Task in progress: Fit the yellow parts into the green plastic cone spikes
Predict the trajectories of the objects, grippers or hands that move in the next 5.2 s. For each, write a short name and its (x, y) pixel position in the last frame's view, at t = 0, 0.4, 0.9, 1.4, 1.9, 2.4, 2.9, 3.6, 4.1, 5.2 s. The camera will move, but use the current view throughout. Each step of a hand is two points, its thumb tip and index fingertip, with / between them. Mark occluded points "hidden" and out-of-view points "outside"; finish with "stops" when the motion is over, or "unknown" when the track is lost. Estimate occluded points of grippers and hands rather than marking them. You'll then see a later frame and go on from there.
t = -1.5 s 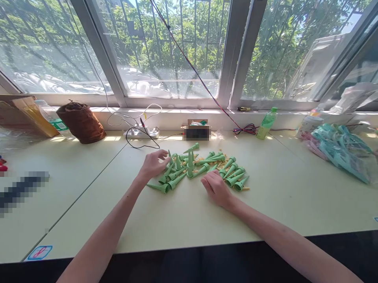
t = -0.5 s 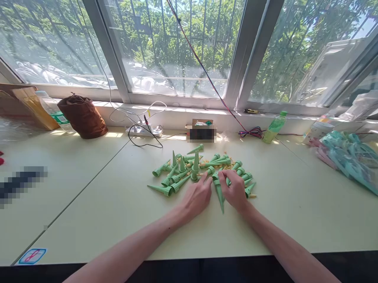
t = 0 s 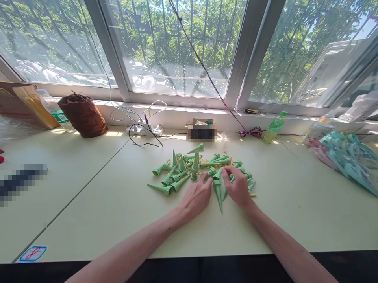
green plastic cone spike: (218, 192) (219, 192) (219, 194) (210, 180) (210, 179) (210, 183) (209, 180) (210, 186) (210, 185) (204, 177)
left hand: (206, 187)/(211, 185) (206, 187)/(210, 189) (207, 185)/(215, 184) (210, 186)/(214, 171) (212, 189)/(211, 170) (213, 190)/(214, 173) (212, 187)/(212, 175) (211, 192)/(214, 182) (211, 191)/(214, 181) (206, 184)/(206, 173)
right hand: (224, 170)/(222, 173) (223, 170)/(222, 174) (218, 176)/(217, 179) (216, 176)/(215, 182) (216, 175)/(214, 174) (214, 178)/(210, 174) (226, 163)/(224, 166) (225, 163)/(226, 168) (222, 169)/(223, 173) (211, 171)/(209, 174)

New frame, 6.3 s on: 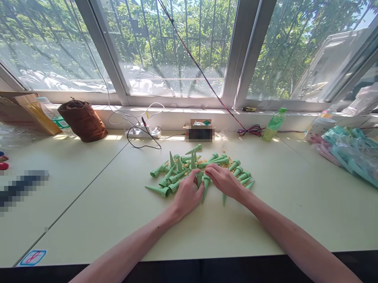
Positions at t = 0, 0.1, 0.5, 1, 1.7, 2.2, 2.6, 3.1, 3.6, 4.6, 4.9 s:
green plastic cone spike: (199, 178) (199, 179) (195, 175) (197, 176) (198, 177) (199, 178) (198, 176) (201, 179) (207, 179) (207, 177) (207, 181)
small yellow plastic part: (203, 173) (203, 173) (200, 175) (201, 174) (202, 176) (204, 176) (204, 177) (206, 178) (212, 176) stops
left hand: (203, 182)/(202, 172) (202, 181)/(201, 172) (200, 178)/(196, 169) (200, 180)/(199, 170) (202, 180)/(201, 171) (203, 182)/(202, 173) (202, 181)/(199, 171) (205, 184)/(204, 173) (206, 184)/(204, 168) (208, 185)/(207, 178) (205, 184)/(210, 178)
right hand: (209, 174)/(204, 176) (209, 174)/(204, 176) (206, 181)/(200, 177) (210, 181)/(200, 177) (210, 180)/(203, 179) (209, 178)/(204, 178) (207, 181)/(206, 177) (209, 178)/(211, 184) (216, 175)/(216, 182) (217, 176)/(218, 183) (215, 175)/(219, 184)

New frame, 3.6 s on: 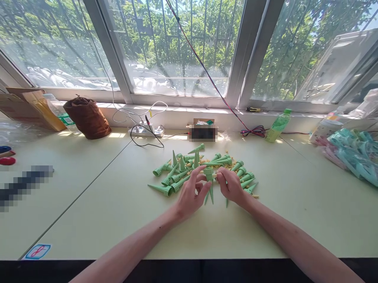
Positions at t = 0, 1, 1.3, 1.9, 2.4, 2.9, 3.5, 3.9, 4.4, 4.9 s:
left hand: (208, 183)/(207, 168) (210, 185)/(209, 178) (208, 184)/(212, 178) (203, 178)/(204, 192) (210, 184)/(212, 182) (212, 186)/(211, 181) (209, 182)/(208, 174) (211, 184)/(208, 183) (208, 181)/(205, 177) (210, 180)/(206, 186)

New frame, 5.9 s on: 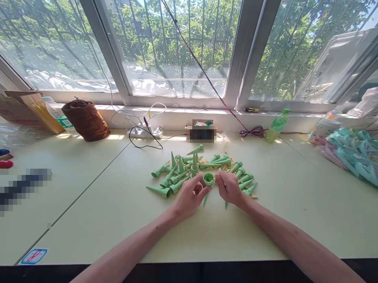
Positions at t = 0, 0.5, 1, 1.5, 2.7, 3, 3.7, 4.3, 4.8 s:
left hand: (210, 187)/(208, 185) (203, 178)/(206, 190) (210, 183)/(210, 187) (212, 188)/(211, 184) (206, 176)/(207, 192) (209, 182)/(205, 183) (211, 186)/(209, 181) (203, 176)/(211, 196) (210, 184)/(210, 179)

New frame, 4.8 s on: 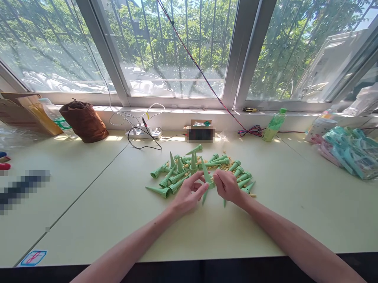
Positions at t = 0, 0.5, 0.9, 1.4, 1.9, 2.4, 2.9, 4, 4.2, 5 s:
green plastic cone spike: (207, 176) (207, 177) (210, 176) (206, 182) (207, 187) (209, 185) (207, 177) (207, 178) (207, 178) (212, 170)
left hand: (208, 184)/(209, 178) (211, 187)/(212, 179) (205, 179)/(203, 190) (204, 174)/(207, 199) (208, 180)/(202, 191) (212, 185)/(213, 184) (211, 183)/(207, 183) (209, 181)/(209, 183) (210, 182)/(211, 188) (203, 174)/(206, 187)

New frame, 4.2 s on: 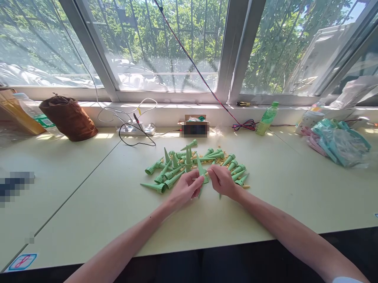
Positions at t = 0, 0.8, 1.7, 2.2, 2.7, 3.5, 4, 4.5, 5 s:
green plastic cone spike: (202, 172) (206, 165) (204, 180) (202, 179) (204, 169) (202, 174) (204, 174) (203, 172) (205, 170)
left hand: (205, 176)/(206, 182) (197, 169)/(201, 182) (201, 172)/(199, 185) (204, 177)/(199, 173) (198, 169)/(200, 180) (197, 169)/(208, 183) (204, 175)/(207, 173) (204, 180)/(206, 170) (197, 171)/(198, 180)
right hand: (210, 171)/(212, 179) (215, 164)/(214, 173) (208, 171)/(212, 179) (207, 171)/(212, 179) (212, 166)/(213, 174) (210, 169)/(210, 176) (210, 169)/(217, 178) (210, 169)/(216, 178) (212, 166)/(217, 176)

